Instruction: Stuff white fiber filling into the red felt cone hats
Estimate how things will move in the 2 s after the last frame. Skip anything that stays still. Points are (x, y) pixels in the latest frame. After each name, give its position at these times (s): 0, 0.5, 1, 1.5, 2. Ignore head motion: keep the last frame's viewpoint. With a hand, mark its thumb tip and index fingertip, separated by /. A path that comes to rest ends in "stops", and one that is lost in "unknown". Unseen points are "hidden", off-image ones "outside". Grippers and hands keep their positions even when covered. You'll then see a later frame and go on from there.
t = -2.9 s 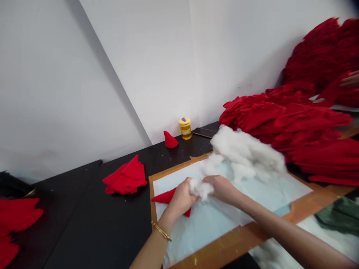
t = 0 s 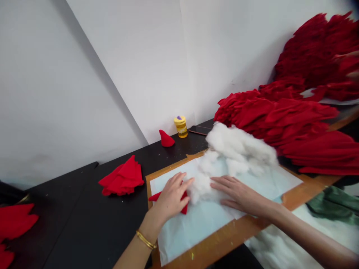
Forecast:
wad of white fiber filling: (201, 189) (208, 192) (199, 200) (202, 198) (201, 206)
left hand: (183, 195)/(192, 179) (197, 202)/(208, 196) (193, 210)/(194, 189) (193, 204)/(199, 196) (197, 204)/(205, 206)
right hand: (222, 200)/(211, 188) (223, 199)/(214, 194) (209, 204)/(201, 197) (203, 196)/(203, 199) (201, 217)/(192, 189)

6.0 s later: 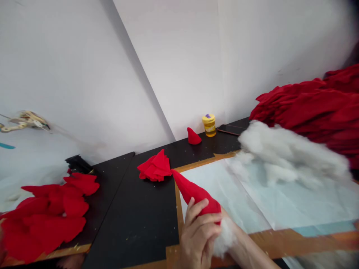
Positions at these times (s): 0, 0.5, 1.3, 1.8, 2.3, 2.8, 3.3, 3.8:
red felt cone hat: (197, 197) (193, 205) (172, 201) (185, 205) (183, 207) (181, 206) (182, 205) (187, 207)
wad of white fiber filling: (224, 238) (209, 226) (191, 213) (206, 213) (200, 213) (194, 214) (200, 209) hidden
left hand: (216, 236)/(226, 236) (197, 195)/(181, 184) (170, 192)/(163, 189) (182, 194)/(185, 194) (179, 195)/(186, 194) (179, 195)/(186, 198) (186, 196)/(182, 192) (178, 199)/(181, 193)

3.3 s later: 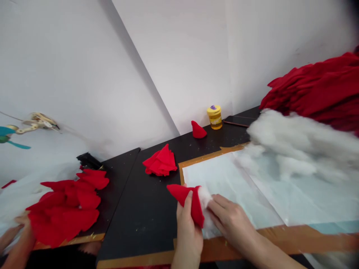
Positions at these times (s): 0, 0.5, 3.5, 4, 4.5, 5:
red felt cone hat: (187, 199) (193, 201) hidden (194, 203) (185, 198) (186, 200)
wad of white fiber filling: (206, 203) hidden hidden hidden (201, 210) hidden
left hand: (191, 191)/(187, 186) (183, 193)/(186, 188) unknown
right hand: (210, 205)/(209, 216) (209, 238)/(197, 228) (205, 216)/(201, 204) (202, 211)/(197, 205) (208, 215)/(205, 215) (203, 237)/(191, 234)

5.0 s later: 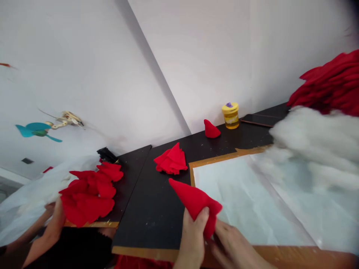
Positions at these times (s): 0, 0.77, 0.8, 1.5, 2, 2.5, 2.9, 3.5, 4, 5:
red felt cone hat: (197, 202) (208, 203) (207, 202) (216, 215) (218, 201) (218, 203) (214, 209) (215, 205) (207, 208) (206, 202)
wad of white fiber filling: hidden hidden hidden hidden hidden hidden hidden (223, 224) (217, 228) hidden
left hand: (204, 206)/(202, 202) (215, 214)/(212, 209) (214, 212)/(212, 209) unknown
right hand: (213, 244)/(201, 238) (220, 216)/(221, 232) (220, 217)/(219, 232) (202, 219)/(208, 217) (207, 188)/(203, 186) (231, 219)/(217, 207) (218, 260)/(201, 247) (247, 237)/(236, 234) (241, 224)/(236, 221) (221, 222)/(214, 209)

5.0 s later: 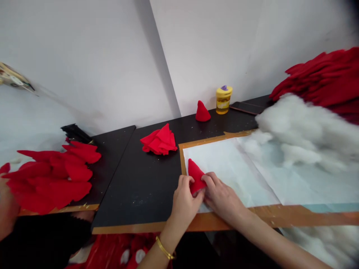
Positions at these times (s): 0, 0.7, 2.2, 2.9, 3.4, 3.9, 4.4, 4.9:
wad of white fiber filling: hidden (202, 196) hidden (199, 192) (202, 189) (200, 188) stops
left hand: (197, 191)/(196, 186) (191, 190)/(194, 185) (190, 189)/(194, 183) (194, 192)/(192, 171) (192, 193)/(193, 173) (194, 192)/(196, 176) (193, 194)/(193, 180) (185, 190)/(188, 182)
right hand: (209, 194)/(203, 183) (211, 189)/(206, 187) (214, 187)/(209, 185) (207, 183)/(201, 183) (211, 180)/(208, 179) (211, 186)/(205, 180) (211, 184)/(206, 180) (211, 189)/(207, 181)

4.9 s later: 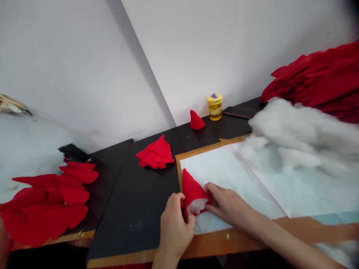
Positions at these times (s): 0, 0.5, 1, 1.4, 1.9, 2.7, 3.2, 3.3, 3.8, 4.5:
red felt cone hat: (193, 191) (189, 192) (200, 190) (211, 188) (211, 189) stops
wad of white fiber filling: (197, 205) (195, 212) (202, 212) (222, 211) (219, 212) (221, 209) (222, 211) (221, 209) (221, 206) (221, 210)
left hand: (183, 209)/(186, 199) (182, 207)/(187, 201) (192, 211)/(195, 195) (209, 207)/(216, 195) (202, 201)/(214, 195) (205, 205)/(211, 191) (203, 206)/(214, 196) (204, 209)/(211, 194) (207, 202)/(216, 198) (203, 206)/(214, 203)
right hand: (212, 204)/(206, 196) (206, 206)/(197, 202) (207, 202)/(198, 203) (226, 202)/(217, 196) (222, 193)/(214, 191) (231, 199)/(219, 190) (232, 197)/(223, 193) (234, 204)/(222, 193) (232, 197)/(226, 194) (233, 195)/(224, 196)

